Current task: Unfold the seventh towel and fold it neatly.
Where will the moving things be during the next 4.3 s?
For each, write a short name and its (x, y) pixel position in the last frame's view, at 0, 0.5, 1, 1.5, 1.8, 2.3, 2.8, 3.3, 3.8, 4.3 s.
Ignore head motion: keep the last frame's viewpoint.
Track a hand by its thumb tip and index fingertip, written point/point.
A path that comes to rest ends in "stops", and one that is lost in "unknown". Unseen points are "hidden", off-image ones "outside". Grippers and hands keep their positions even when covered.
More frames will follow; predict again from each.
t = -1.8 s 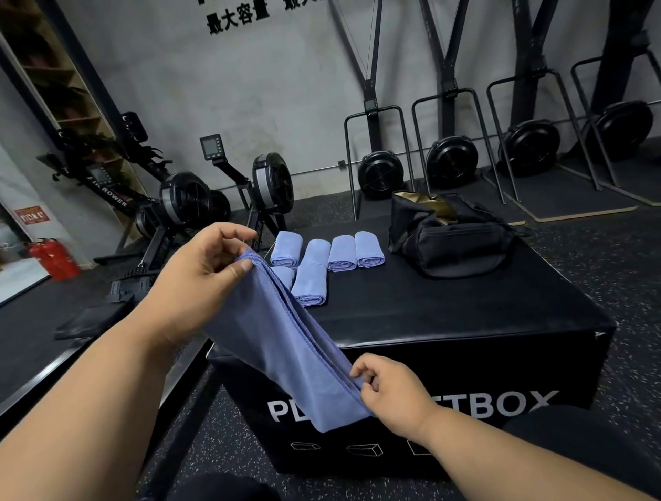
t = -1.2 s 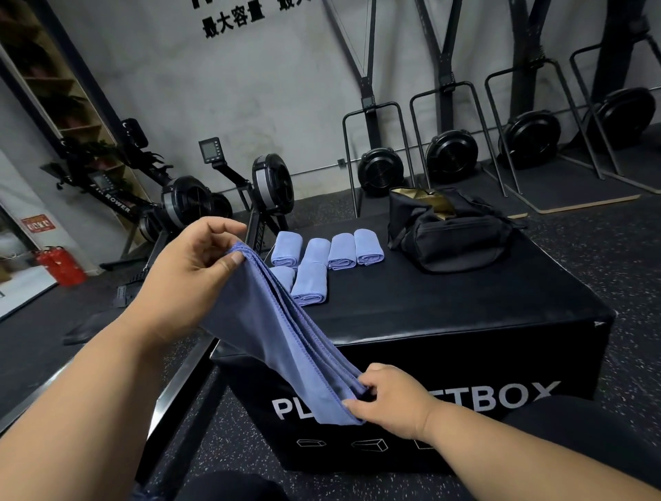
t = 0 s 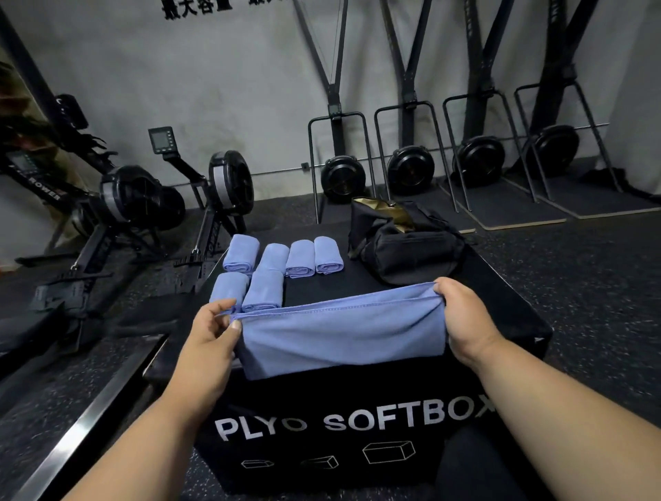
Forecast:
light blue towel: (343, 333) (342, 314) (336, 325) (337, 331) (337, 335) (319, 308) (310, 302) (311, 305) (311, 312) (315, 313)
left hand: (237, 321)/(236, 301) (259, 304)/(256, 288) (289, 325)/(262, 304) (278, 352)/(279, 335) (283, 360)/(284, 340) (284, 340)/(271, 315) (308, 365)/(306, 334) (300, 357)/(300, 338) (284, 371)/(295, 352) (292, 353)/(299, 349)
right hand: (435, 292)/(447, 301) (413, 247)/(427, 262) (384, 291)/(394, 272) (399, 314)/(404, 307) (407, 320)/(394, 311) (357, 241)/(340, 242) (335, 291)/(322, 289) (334, 358)/(329, 343) (341, 353)/(335, 351) (353, 353)/(338, 346)

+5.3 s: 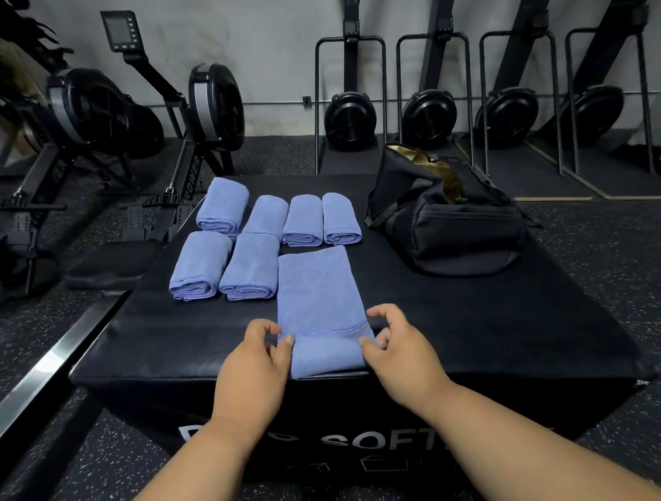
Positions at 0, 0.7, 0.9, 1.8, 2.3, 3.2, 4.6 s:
light blue towel: (323, 314) (323, 311) (322, 324) (321, 347) (322, 342) (315, 340) (314, 267)
left hand: (288, 333)/(277, 335) (299, 366)/(304, 340) (298, 379)/(306, 367) (284, 356)/(279, 357) (281, 394)/(300, 352) (277, 324)/(265, 322) (297, 274)/(299, 277)
right hand: (365, 337)/(367, 318) (352, 377)/(346, 330) (372, 375)/(354, 360) (367, 361)/(396, 381) (351, 413)/(353, 347) (349, 318)/(351, 323) (368, 282)/(375, 263)

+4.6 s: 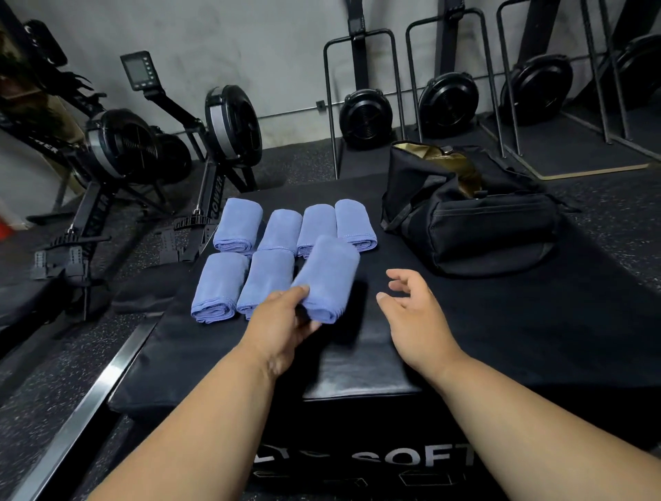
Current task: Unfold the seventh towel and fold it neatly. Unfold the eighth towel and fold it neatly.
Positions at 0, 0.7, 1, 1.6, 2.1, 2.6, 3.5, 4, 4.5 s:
light blue towel: (327, 279) (319, 274) (313, 280) stops
left hand: (308, 290)/(310, 293) (336, 308)/(323, 286) (317, 323)/(306, 293) outside outside outside outside outside outside
right hand: (381, 292)/(386, 272) (365, 324)/(362, 306) (352, 335)/(350, 317) (148, 486)/(137, 478) outside outside outside/(60, 474) (206, 472)/(199, 434) (419, 417)/(406, 351)

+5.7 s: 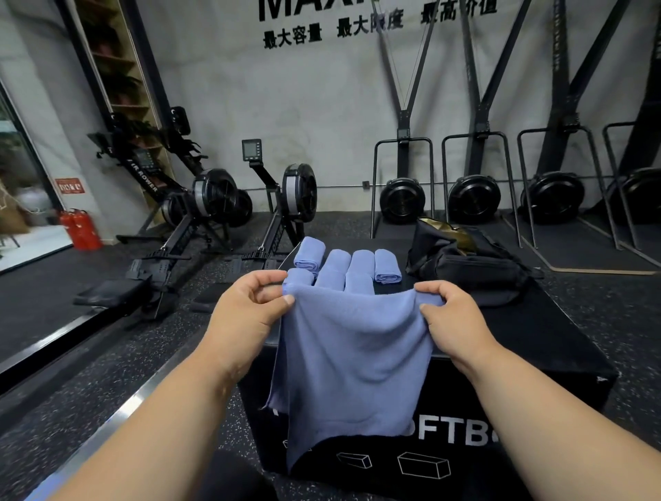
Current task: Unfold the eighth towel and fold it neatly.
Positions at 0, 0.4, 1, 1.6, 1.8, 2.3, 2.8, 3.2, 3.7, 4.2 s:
light blue towel: (351, 364) (360, 395) (379, 370) (372, 367) (386, 364) (374, 349) (373, 355) (342, 395) (370, 395) (359, 379)
left hand: (292, 300)/(288, 277) (343, 303)/(332, 287) (351, 386)/(348, 378) (345, 376)/(330, 360) (346, 382)/(357, 368) (381, 374)/(353, 364) (346, 345)/(347, 349) (344, 322)/(346, 325) (322, 319)/(344, 315) (321, 317)/(348, 304)
right hand: (426, 307)/(414, 286) (333, 346)/(348, 326) (362, 287)/(377, 305) (370, 281)/(386, 299) (371, 277)/(382, 294) (365, 271)/(379, 293) (376, 291)/(383, 274) (340, 354)/(352, 341) (343, 343)/(351, 335) (368, 338)/(365, 333)

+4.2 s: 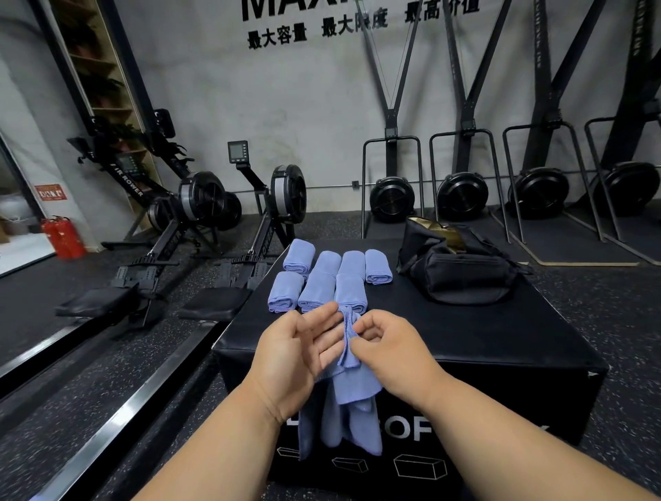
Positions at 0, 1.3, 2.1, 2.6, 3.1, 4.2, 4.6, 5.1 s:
light blue towel: (349, 387) (356, 421) (351, 425) (364, 412) (355, 419) (366, 418) (351, 422) (354, 415)
left hand: (309, 324)/(337, 309) (350, 365)/(328, 315) (335, 348)/(322, 302) (337, 333)/(342, 343) (337, 336)/(339, 346) (335, 338)/(338, 327) (332, 327)/(335, 323) (333, 331)/(339, 326)
right hand: (357, 343)/(354, 339) (345, 351)/(333, 326) (340, 352)/(347, 351) (358, 340)/(365, 341) (355, 344)/(365, 345) (339, 331)/(345, 336) (338, 328)/(346, 333) (342, 329)/(347, 325)

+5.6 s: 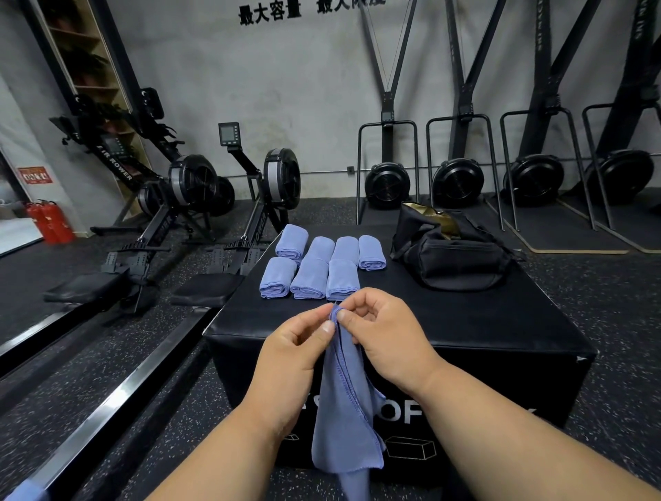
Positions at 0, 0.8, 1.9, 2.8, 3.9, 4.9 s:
light blue towel: (346, 405) (369, 354) (340, 351) (342, 389) (329, 392) (332, 385)
left hand: (333, 326)/(335, 305) (352, 336)/(343, 323) (269, 331)/(259, 324) (309, 320)/(307, 315) (331, 325)/(325, 312) (307, 317)/(308, 307)
right hand: (340, 314)/(339, 316) (352, 251)/(355, 254) (402, 268)/(403, 265) (328, 318)/(327, 319) (322, 310)/(336, 321) (326, 323)/(337, 322)

